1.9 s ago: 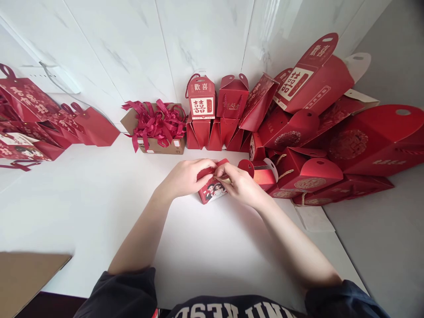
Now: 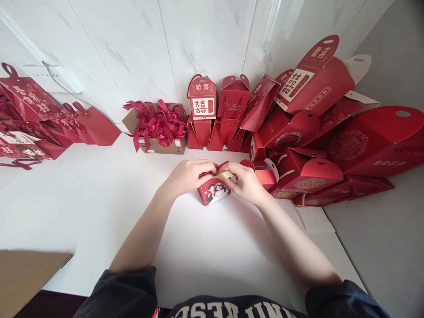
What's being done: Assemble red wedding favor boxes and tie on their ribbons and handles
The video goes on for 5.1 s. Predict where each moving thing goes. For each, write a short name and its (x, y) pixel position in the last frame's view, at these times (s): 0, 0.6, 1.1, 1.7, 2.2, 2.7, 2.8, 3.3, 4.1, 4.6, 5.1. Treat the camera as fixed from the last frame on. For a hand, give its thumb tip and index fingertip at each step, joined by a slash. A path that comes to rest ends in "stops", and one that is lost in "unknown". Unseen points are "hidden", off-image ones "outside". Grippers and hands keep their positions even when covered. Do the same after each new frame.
gold ribbon handle: (226, 176) (227, 176) (228, 177) (227, 179) (226, 167) (215, 164) (215, 165) (203, 179) (206, 181) (215, 179) (219, 182)
left hand: (211, 174)/(216, 177) (212, 175)/(213, 178) (212, 176)/(211, 175) (209, 177)/(210, 177) (212, 172)/(211, 172) (219, 179)/(214, 180) (212, 177)/(211, 180) (201, 178)/(205, 183) (197, 180)/(202, 184) (207, 174)/(204, 181) (209, 177)/(206, 185)
right hand: (225, 176)/(220, 178) (220, 180)/(220, 177) (220, 178)/(221, 179) (220, 177)/(218, 176) (220, 175)/(229, 179) (221, 169)/(221, 186) (219, 171)/(218, 186) (217, 175)/(216, 177) (219, 177)/(214, 178) (217, 174)/(219, 177) (221, 177)/(217, 180)

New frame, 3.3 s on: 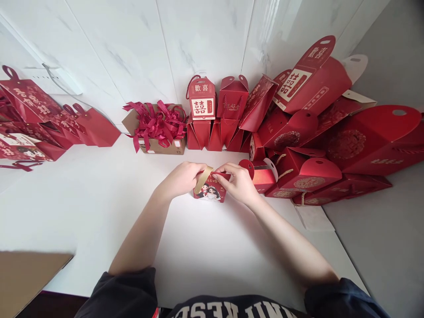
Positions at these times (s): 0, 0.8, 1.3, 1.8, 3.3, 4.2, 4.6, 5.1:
gold ribbon handle: (203, 179) (206, 181) (215, 179) (219, 182) (212, 168) stops
left hand: (200, 178)/(204, 183) (196, 180)/(201, 184) (206, 174)/(204, 181) (209, 177)/(206, 185) (206, 173)/(206, 181) (209, 175)/(204, 184) stops

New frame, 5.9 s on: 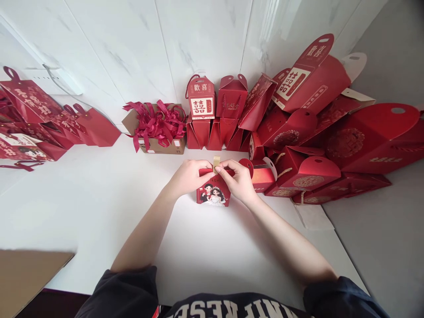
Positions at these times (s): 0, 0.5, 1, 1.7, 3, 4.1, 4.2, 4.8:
left hand: (214, 173)/(215, 177) (210, 170)/(208, 178) (208, 170)/(211, 174) (211, 174)/(210, 179) (211, 174)/(207, 179) stops

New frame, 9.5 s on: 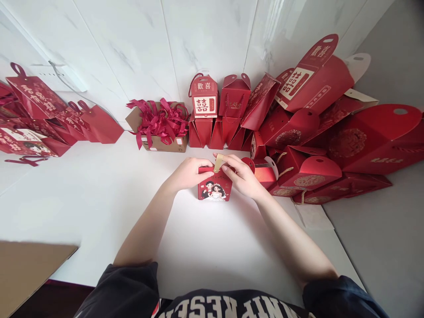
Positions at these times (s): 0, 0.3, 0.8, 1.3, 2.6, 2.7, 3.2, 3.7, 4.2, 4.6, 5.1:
left hand: (213, 173)/(216, 175) (215, 174)/(212, 178) (218, 173)/(214, 177) (214, 169)/(204, 178) (219, 171)/(220, 172) (219, 170)/(218, 174) (214, 166)/(208, 178) (216, 171)/(216, 174) (216, 170)/(211, 177) (214, 170)/(208, 178) (219, 169)/(222, 171)
right hand: (225, 167)/(215, 155) (222, 172)/(215, 161) (221, 171)/(219, 171) (222, 172)/(218, 171) (221, 171)/(222, 171) (223, 169)/(223, 171) (228, 163)/(227, 164) (222, 172)/(221, 170) (216, 176)/(224, 175) (217, 173)/(220, 175) (225, 168)/(224, 168)

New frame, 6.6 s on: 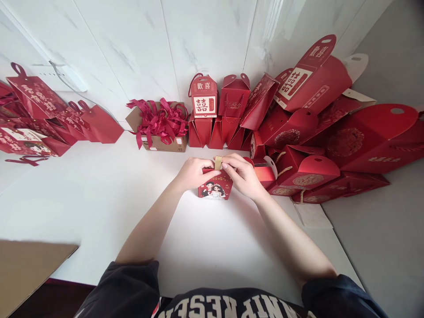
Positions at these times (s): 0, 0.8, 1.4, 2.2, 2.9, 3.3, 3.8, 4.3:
small red favor box with cartoon couple: (215, 185) (215, 184) (208, 183) (213, 185) (210, 184) (156, 168) (106, 155) (83, 151)
gold ribbon handle: (218, 163) (219, 164) (207, 164) (213, 165) (208, 163) (141, 151) (87, 136) (59, 131)
left hand: (219, 172)/(219, 173) (215, 171)/(213, 175) (198, 152)/(206, 149) (214, 177)/(214, 179) (209, 179)/(210, 176) (145, 162)/(143, 162) (122, 167)/(100, 168) (104, 163)/(75, 167)
right hand: (225, 165)/(216, 165) (221, 173)/(222, 173) (223, 169)/(217, 178) (225, 170)/(211, 164) (224, 168)/(221, 164) (225, 171)/(222, 173) (196, 205)/(193, 208) (196, 204)/(192, 207)

